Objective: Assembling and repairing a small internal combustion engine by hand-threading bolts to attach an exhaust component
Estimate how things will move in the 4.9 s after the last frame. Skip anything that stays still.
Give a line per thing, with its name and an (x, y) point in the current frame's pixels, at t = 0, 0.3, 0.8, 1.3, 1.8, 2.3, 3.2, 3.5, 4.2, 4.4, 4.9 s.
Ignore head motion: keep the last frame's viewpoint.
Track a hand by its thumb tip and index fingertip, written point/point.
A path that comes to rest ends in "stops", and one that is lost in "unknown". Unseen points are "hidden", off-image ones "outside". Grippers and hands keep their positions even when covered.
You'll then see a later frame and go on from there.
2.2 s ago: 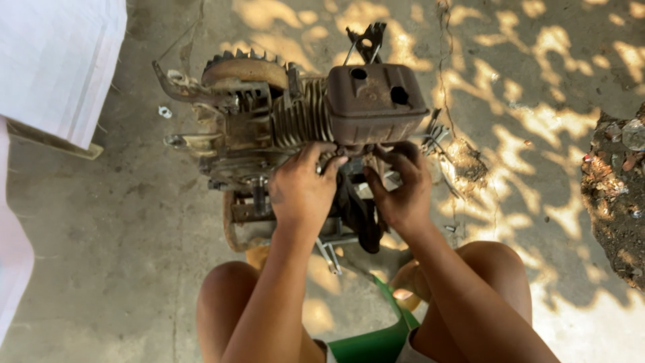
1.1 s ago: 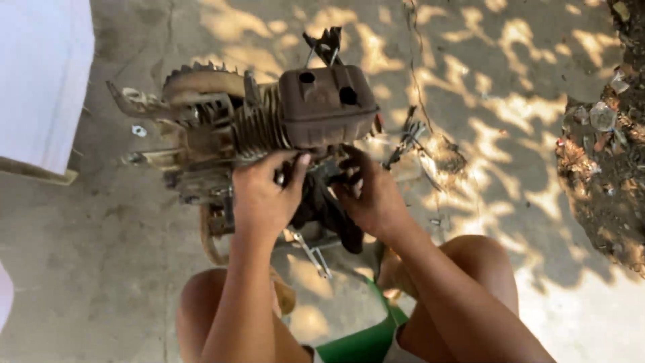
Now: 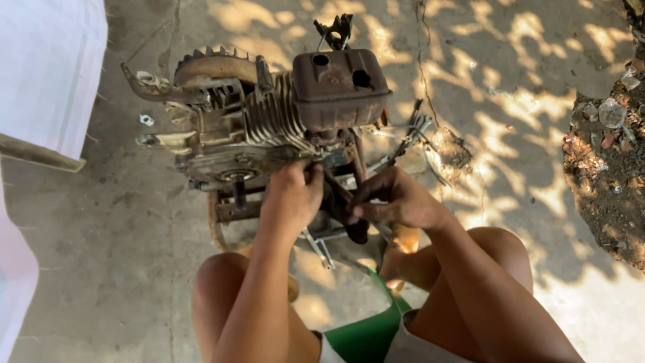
long metal ring wrench: (355, 203) (353, 199) (373, 186) (381, 177) (363, 187) (324, 172) (362, 187) (328, 168) (369, 173) (375, 172) (323, 169)
left hand: (320, 172)/(317, 183) (324, 173)/(327, 174) (333, 155)/(336, 159) (343, 144)/(343, 162) (341, 146)/(346, 165) (321, 149)/(325, 171) (344, 150)/(341, 176) (323, 144)/(325, 172) (345, 153)/(344, 180) (348, 154)/(347, 172) (311, 149)/(317, 158)
right hand: (354, 219)/(349, 213) (349, 213)/(349, 187) (355, 172)/(361, 192) (359, 159)/(370, 184) (348, 167)/(352, 180) (320, 153)/(330, 175) (355, 164)/(358, 173) (325, 167)/(331, 180) (359, 161)/(368, 180) (359, 167)/(368, 176) (319, 158)/(333, 181)

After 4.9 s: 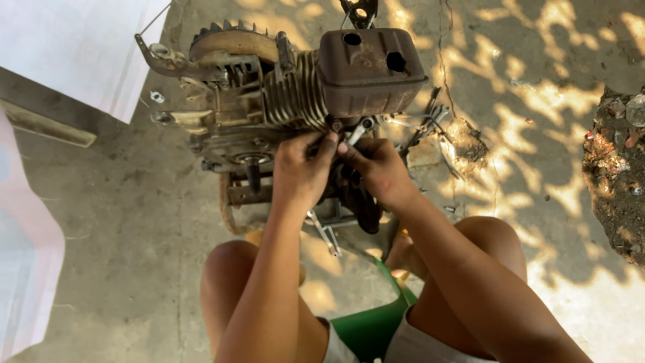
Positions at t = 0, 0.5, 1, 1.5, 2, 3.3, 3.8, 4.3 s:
long metal ring wrench: (340, 159) (382, 171) (350, 186) (326, 172) (377, 173) (375, 176) (368, 178) (378, 181)
left hand: (329, 137)/(335, 147) (337, 144)/(347, 157) (331, 153)/(335, 156) (313, 130)/(326, 145) (342, 139)/(348, 157) (346, 147)/(346, 163) (341, 139)/(343, 166) (364, 153)/(355, 157)
right hand: (336, 147)/(348, 172) (362, 157)/(376, 174) (340, 165)/(356, 185) (315, 163)/(330, 187) (352, 161)/(363, 179) (346, 166)/(355, 182) (342, 163)/(356, 186) (354, 160)/(365, 184)

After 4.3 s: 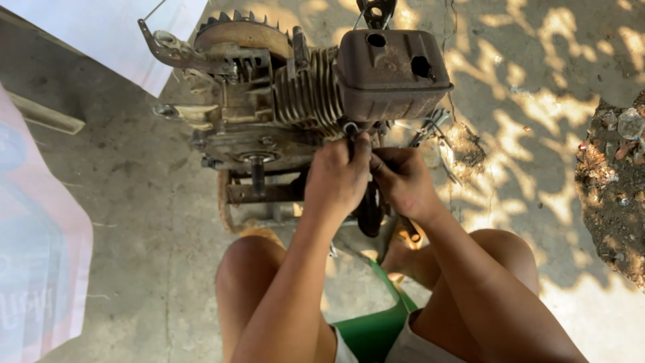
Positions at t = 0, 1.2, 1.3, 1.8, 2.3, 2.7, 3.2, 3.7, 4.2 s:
long metal ring wrench: (384, 182) (376, 182) (384, 182) (395, 176) (352, 180) (373, 197) (398, 170) (350, 175) (363, 196)
left hand: (371, 153)/(361, 156) (342, 135)/(346, 162) (346, 135)/(347, 165) (359, 139)/(354, 169) (359, 151)/(353, 170) (360, 150)/(353, 173) (358, 143)/(348, 169) (349, 142)/(345, 160) (342, 138)/(339, 167)
right hand: (362, 159)/(372, 184) (355, 159)/(366, 183) (360, 160)/(373, 185) (377, 164)/(385, 178) (354, 195)/(353, 187) (372, 187)/(372, 181) (381, 168)/(383, 171) (349, 186)/(352, 185) (361, 197)/(363, 192)

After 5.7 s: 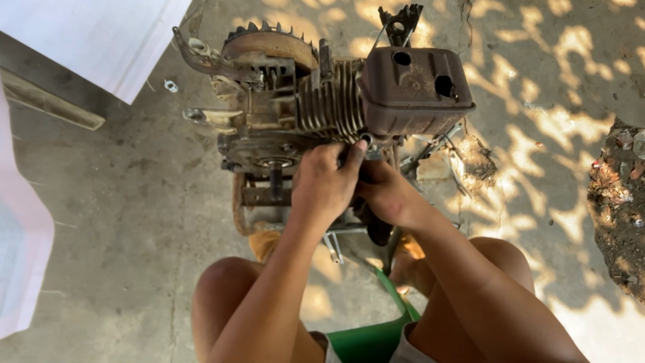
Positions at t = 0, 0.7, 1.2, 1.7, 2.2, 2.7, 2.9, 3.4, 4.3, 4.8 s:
long metal ring wrench: (351, 185) (351, 186) (396, 182) (386, 197) (365, 206) (362, 208) (397, 192) (403, 191) (399, 193) (372, 207)
left hand: (358, 146)/(348, 171) (370, 145)/(360, 174) (368, 139)/(359, 177) (361, 136)/(350, 177) (362, 138)/(351, 175) (363, 141)/(347, 176) (363, 136)/(350, 175) (362, 137)/(354, 173) (359, 129)/(358, 157) (368, 129)/(363, 161)
right hand: (351, 193)/(345, 191) (353, 201)/(349, 191) (384, 174)/(388, 185) (374, 176)/(379, 193) (354, 186)/(361, 201) (347, 187)/(358, 205) (378, 181)/(385, 197) (386, 173)/(391, 194) (380, 170)/(380, 195) (365, 194)/(378, 214)

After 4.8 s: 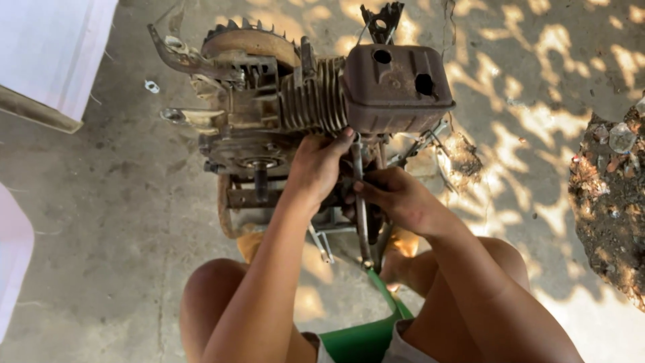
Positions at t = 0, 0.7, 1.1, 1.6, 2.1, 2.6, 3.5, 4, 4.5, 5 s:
long metal ring wrench: (361, 205) (364, 201) (332, 202) (341, 192) (395, 190) (402, 183) (404, 187) (368, 199) (391, 202) (331, 211)
left hand: (355, 126)/(351, 158) (347, 126)/(344, 158) (367, 135)/(353, 152) (356, 137)/(347, 162) (351, 137)/(341, 176) (354, 140)/(340, 181) (356, 142)/(341, 180) (358, 144)/(345, 177) (355, 142)/(343, 179) (355, 142)/(340, 177)
right hand: (354, 191)/(367, 211) (347, 182)/(354, 203) (319, 185)/(328, 210) (338, 187)/(338, 201) (376, 176)/(384, 191) (385, 175)/(392, 189) (381, 180)/(399, 203) (364, 191)/(370, 197) (368, 180)/(379, 198) (327, 197)/(334, 209)

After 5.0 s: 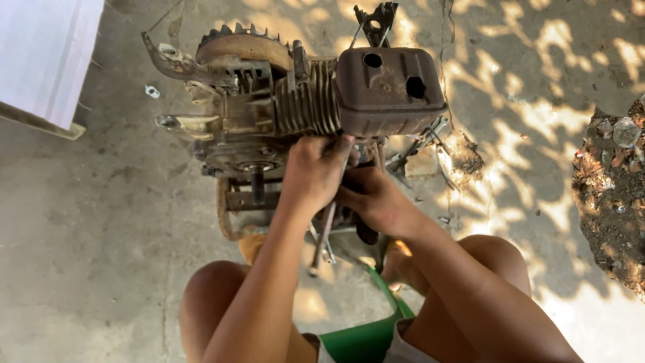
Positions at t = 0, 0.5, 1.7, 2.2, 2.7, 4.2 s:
long metal ring wrench: (332, 208) (342, 190) (393, 195) (383, 204) (358, 208) (400, 183)
right hand: (328, 194)/(335, 206) (346, 192)/(352, 197) (368, 176)/(374, 195) (358, 196)/(369, 207) (348, 204)/(360, 211) (377, 172)/(386, 194)

